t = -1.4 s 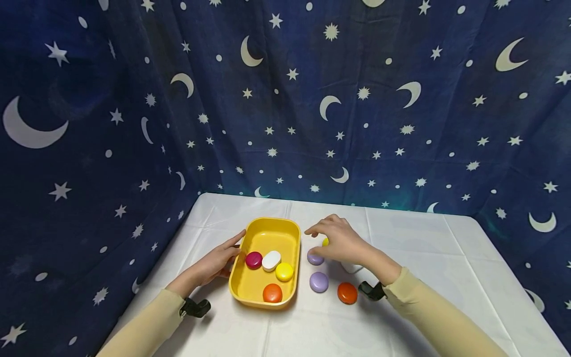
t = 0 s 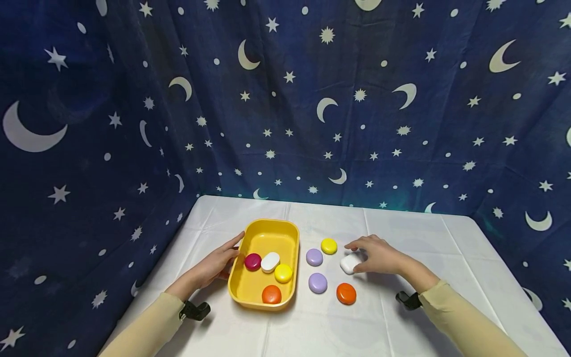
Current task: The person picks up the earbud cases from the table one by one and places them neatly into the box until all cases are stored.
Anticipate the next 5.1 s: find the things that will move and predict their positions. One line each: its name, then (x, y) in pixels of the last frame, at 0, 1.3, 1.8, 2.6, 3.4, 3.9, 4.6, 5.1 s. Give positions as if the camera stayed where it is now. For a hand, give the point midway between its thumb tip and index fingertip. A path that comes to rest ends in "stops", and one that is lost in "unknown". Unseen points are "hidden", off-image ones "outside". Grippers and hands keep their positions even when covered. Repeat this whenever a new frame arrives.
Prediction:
white rectangular earbud case: (351, 264) (352, 266) (352, 265) (330, 242) (295, 237) (283, 240) (284, 248) (284, 248)
right hand: (351, 262) (354, 270) (353, 270) (331, 247) (297, 241) (284, 245) (290, 235) (304, 227)

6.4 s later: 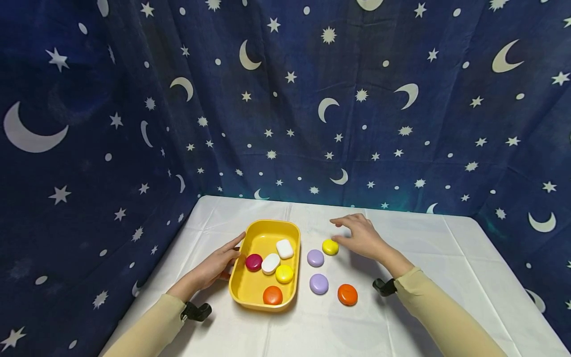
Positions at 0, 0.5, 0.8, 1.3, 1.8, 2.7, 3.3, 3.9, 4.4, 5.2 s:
round yellow earbud case: (330, 247) (330, 247) (330, 247) (330, 247) (330, 247) (330, 246) (329, 239) (303, 235) (283, 237) (267, 242)
right hand: (334, 231) (333, 239) (334, 246) (333, 248) (331, 249) (331, 250) (330, 242) (304, 237) (284, 241) (267, 245)

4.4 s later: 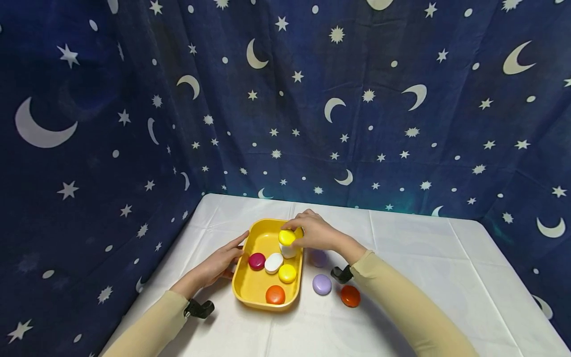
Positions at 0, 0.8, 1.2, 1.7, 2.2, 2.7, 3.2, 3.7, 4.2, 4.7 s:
round yellow earbud case: (287, 237) (271, 242) stops
right hand: (288, 240) (271, 244) (275, 237) (281, 234) (295, 231) (315, 233) (328, 249) (336, 266) (343, 280) (347, 297)

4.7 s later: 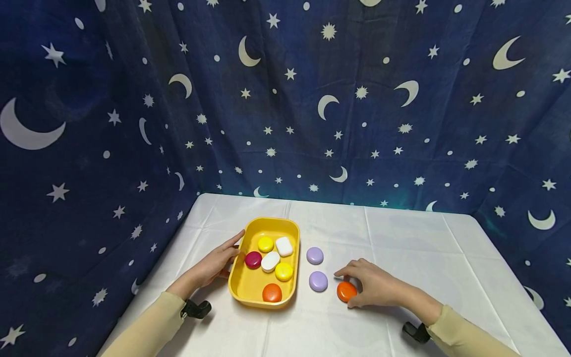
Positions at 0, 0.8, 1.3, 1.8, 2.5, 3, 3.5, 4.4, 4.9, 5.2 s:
round orange earbud case: (347, 292) (347, 291) (347, 291) (344, 287) (306, 253) (275, 260) (261, 273) (253, 282) stops
right hand: (343, 293) (347, 296) (346, 296) (345, 292) (307, 256) (274, 264) (260, 278) (274, 263) (296, 250) (304, 247)

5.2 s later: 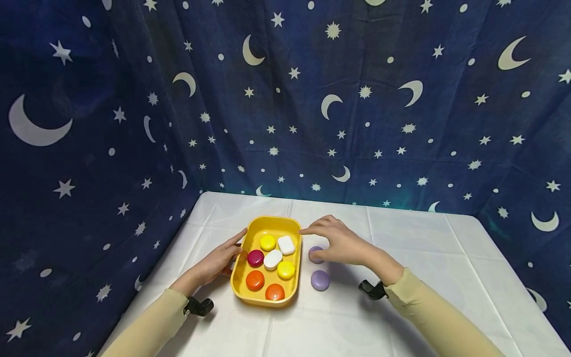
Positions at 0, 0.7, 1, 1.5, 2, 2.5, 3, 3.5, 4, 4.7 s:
round lavender earbud case: (316, 255) (316, 255) (316, 255) (316, 255) (316, 255) (316, 254) (316, 254) (317, 255) (321, 248) (305, 236)
right hand: (307, 246) (318, 244) (319, 245) (321, 252) (320, 255) (317, 257) (318, 258) (318, 258) (322, 252) (305, 239)

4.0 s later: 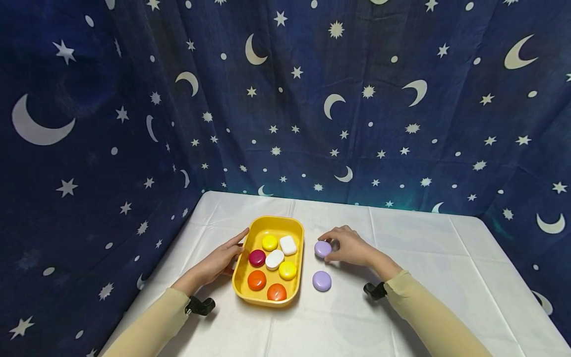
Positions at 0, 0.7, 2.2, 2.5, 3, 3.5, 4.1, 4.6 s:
round lavender earbud case: (323, 249) (307, 236) (271, 277) stops
right hand: (324, 252) (307, 239) (275, 268) (284, 260) (297, 251) (317, 255) (327, 268) (328, 276)

